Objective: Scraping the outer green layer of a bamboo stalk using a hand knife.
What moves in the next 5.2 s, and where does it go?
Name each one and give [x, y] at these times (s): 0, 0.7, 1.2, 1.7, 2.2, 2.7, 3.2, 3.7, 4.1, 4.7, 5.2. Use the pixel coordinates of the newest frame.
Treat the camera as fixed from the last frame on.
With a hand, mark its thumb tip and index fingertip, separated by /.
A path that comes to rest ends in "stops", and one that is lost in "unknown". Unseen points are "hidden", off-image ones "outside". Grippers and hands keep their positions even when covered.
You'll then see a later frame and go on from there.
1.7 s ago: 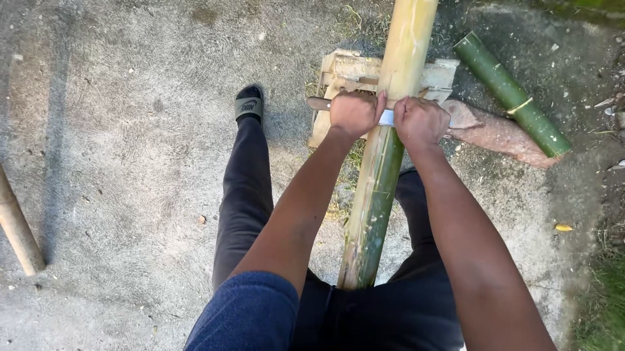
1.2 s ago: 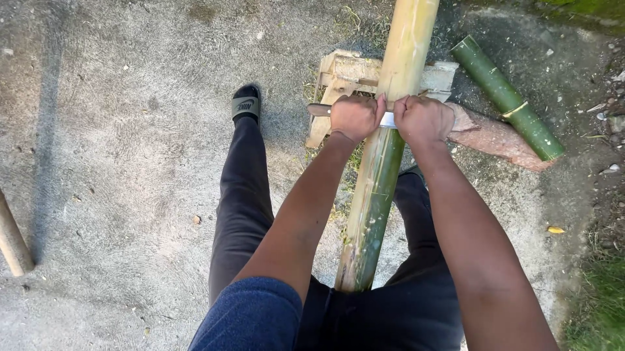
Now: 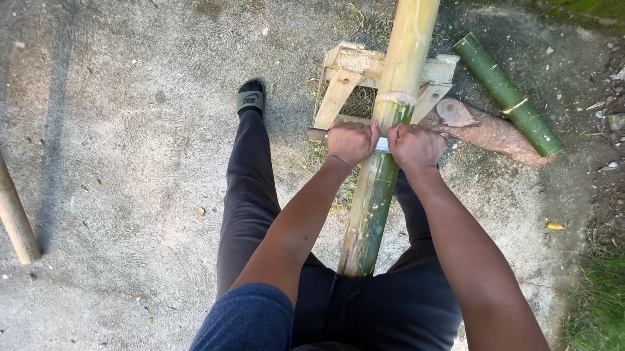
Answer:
knife with wooden handle: [377, 143] [374, 187] [362, 227] [375, 177] [388, 100] [389, 94] [390, 94] [388, 95] stops
left hand: [376, 123]/[365, 141] [374, 170]/[363, 185] [361, 212]/[350, 224] [381, 159]/[364, 173] [394, 80]/[376, 95] [395, 72]/[379, 88] [397, 73]/[381, 88] [393, 74]/[377, 89] [391, 75]/[376, 90] stops
right hand: [399, 124]/[402, 138] [395, 171]/[399, 184] [378, 213]/[385, 225] [394, 161]/[402, 178] [411, 83]/[409, 98] [412, 76]/[412, 91] [411, 79]/[411, 93] [411, 78]/[410, 92] [409, 79]/[408, 93] stops

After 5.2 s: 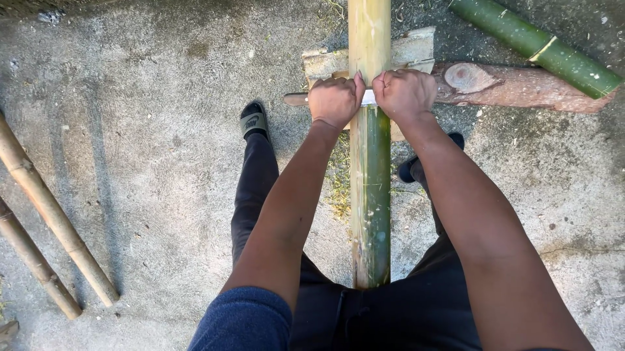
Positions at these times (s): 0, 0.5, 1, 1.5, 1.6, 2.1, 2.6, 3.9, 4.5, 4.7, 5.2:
knife with wooden handle: [362, 98] [366, 125] [371, 138] [379, 176] [381, 185] [387, 219] [387, 241] [385, 105] [387, 131] [390, 145] [397, 190]
left hand: [359, 75]/[351, 97] [364, 102]/[355, 123] [368, 115]/[360, 136] [377, 156]/[368, 176] [379, 165]/[368, 183] [385, 199]/[376, 216] [386, 223]/[376, 239] [382, 82]/[373, 103] [382, 110]/[375, 130] [386, 125]/[379, 144] [394, 170]/[384, 187]
right hand: [382, 73]/[387, 89] [384, 100]/[391, 114] [391, 114]/[397, 130] [400, 152]/[405, 168] [403, 162]/[408, 178] [411, 198]/[416, 214] [408, 223]/[417, 239] [407, 80]/[413, 95] [406, 106]/[415, 120] [409, 122]/[418, 136] [419, 168]/[427, 182]

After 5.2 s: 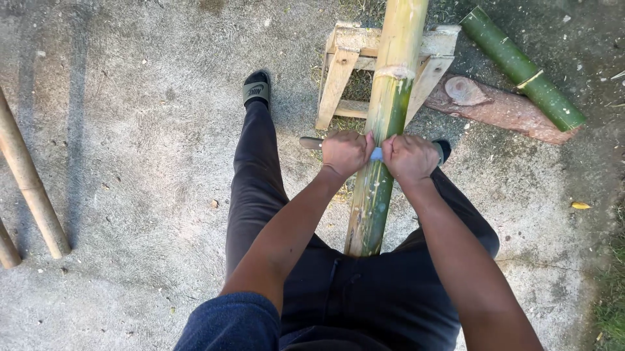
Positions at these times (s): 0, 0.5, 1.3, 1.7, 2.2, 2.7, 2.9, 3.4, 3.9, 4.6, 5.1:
knife with wooden handle: [371, 152] [364, 196] [374, 85] [374, 75] [368, 105] [368, 107] [367, 107] [367, 116] [365, 125] [346, 195] [364, 129]
left hand: [372, 133]/[360, 148] [365, 178]/[353, 194] [374, 65]/[361, 84] [370, 52]/[362, 71] [362, 84]/[356, 103] [363, 85]/[356, 106] [363, 87]/[356, 107] [362, 95]/[354, 115] [361, 105]/[353, 124] [346, 180]/[334, 196] [364, 111]/[352, 129]
right hand: [393, 135]/[398, 149] [385, 179]/[391, 197] [394, 60]/[400, 79] [394, 47]/[399, 62] [384, 80]/[391, 94] [385, 81]/[392, 95] [386, 84]/[393, 98] [385, 94]/[391, 106] [383, 104]/[390, 117] [363, 176]/[369, 190] [385, 105]/[393, 123]

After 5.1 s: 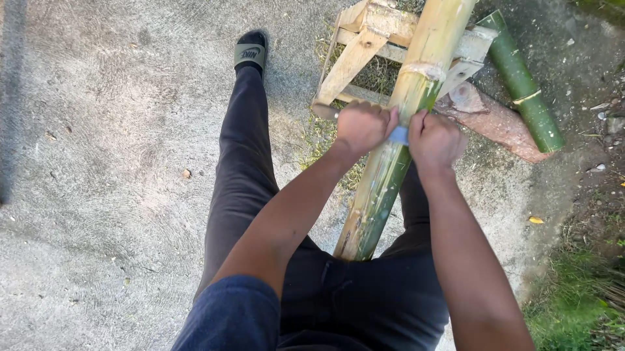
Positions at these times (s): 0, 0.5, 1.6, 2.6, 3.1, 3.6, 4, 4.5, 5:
knife with wooden handle: [391, 132] [387, 151] [392, 138] [380, 150] [371, 168] [363, 201] [366, 184] [360, 172] [368, 162]
left hand: [397, 112]/[377, 128] [394, 129]/[375, 145] [398, 114]/[380, 129] [385, 129]/[368, 145] [376, 151]/[359, 165] [369, 185]/[351, 197] [372, 168]/[353, 179] [374, 158]/[356, 167] [372, 144]/[354, 157]
right hand: [421, 111]/[423, 132] [417, 130]/[416, 150] [422, 116]/[423, 135] [408, 130]/[410, 145] [399, 151]/[403, 167] [390, 186]/[392, 203] [394, 167]/[397, 184] [381, 182]/[396, 185] [383, 171]/[396, 170]

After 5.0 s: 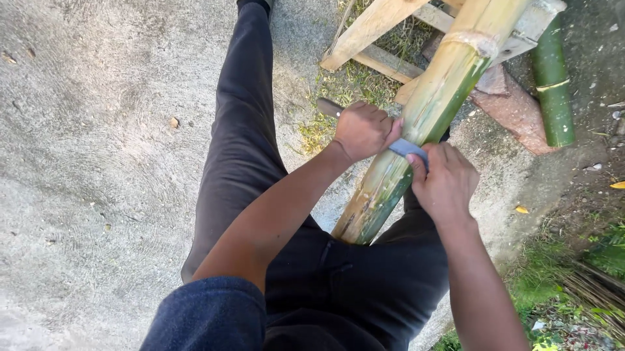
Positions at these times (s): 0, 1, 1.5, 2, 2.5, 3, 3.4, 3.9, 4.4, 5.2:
knife with wooden handle: [394, 142] [387, 148] [386, 154] [391, 149] [387, 157] [383, 167] [387, 149] [377, 171] [399, 129] [373, 202]
left hand: [402, 122]/[378, 134] [395, 129]/[373, 141] [395, 135]/[372, 146] [400, 135]/[377, 142] [396, 143]/[371, 152] [391, 149]/[368, 159] [395, 130]/[372, 141] [383, 153]/[358, 166] [405, 105]/[382, 118] [382, 183]/[358, 194]
right hand: [410, 155]/[424, 156] [405, 162]/[416, 160] [404, 165]/[416, 166] [408, 163]/[420, 161] [404, 170]/[416, 171] [399, 178]/[411, 178] [406, 159]/[418, 160] [392, 181]/[404, 181] [415, 137]/[429, 136] [390, 210]/[402, 210]

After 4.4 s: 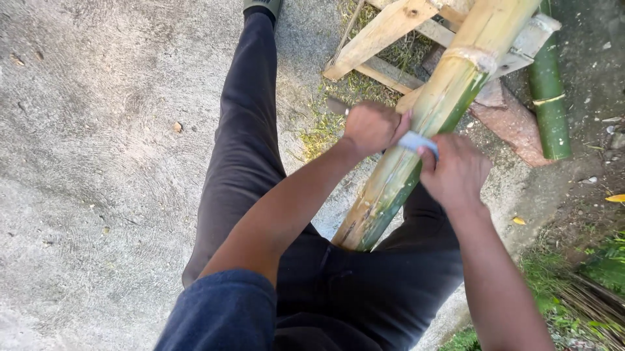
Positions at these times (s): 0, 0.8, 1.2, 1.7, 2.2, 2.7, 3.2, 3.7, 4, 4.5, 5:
knife with wooden handle: [404, 137] [377, 208] [447, 112] [483, 62] [480, 75] [445, 129] [475, 66] [484, 60] [473, 81] [459, 105] [439, 134]
left hand: [411, 114]/[388, 126] [386, 189]/[362, 200] [469, 91]/[437, 104] [517, 40]/[482, 52] [514, 54]/[480, 65] [467, 111]/[439, 122] [504, 46]/[469, 59] [510, 40]/[480, 51] [500, 61]/[470, 72] [485, 87]/[456, 97] [462, 118]/[434, 128]
right hand: [421, 145]/[434, 145] [394, 217]/[406, 217] [491, 92]/[485, 115] [529, 46]/[516, 70] [518, 60]/[506, 78] [481, 111]/[471, 133] [517, 49]/[502, 72] [522, 47]/[510, 64] [510, 65]/[496, 87] [495, 88]/[483, 109] [474, 121]/[463, 141]

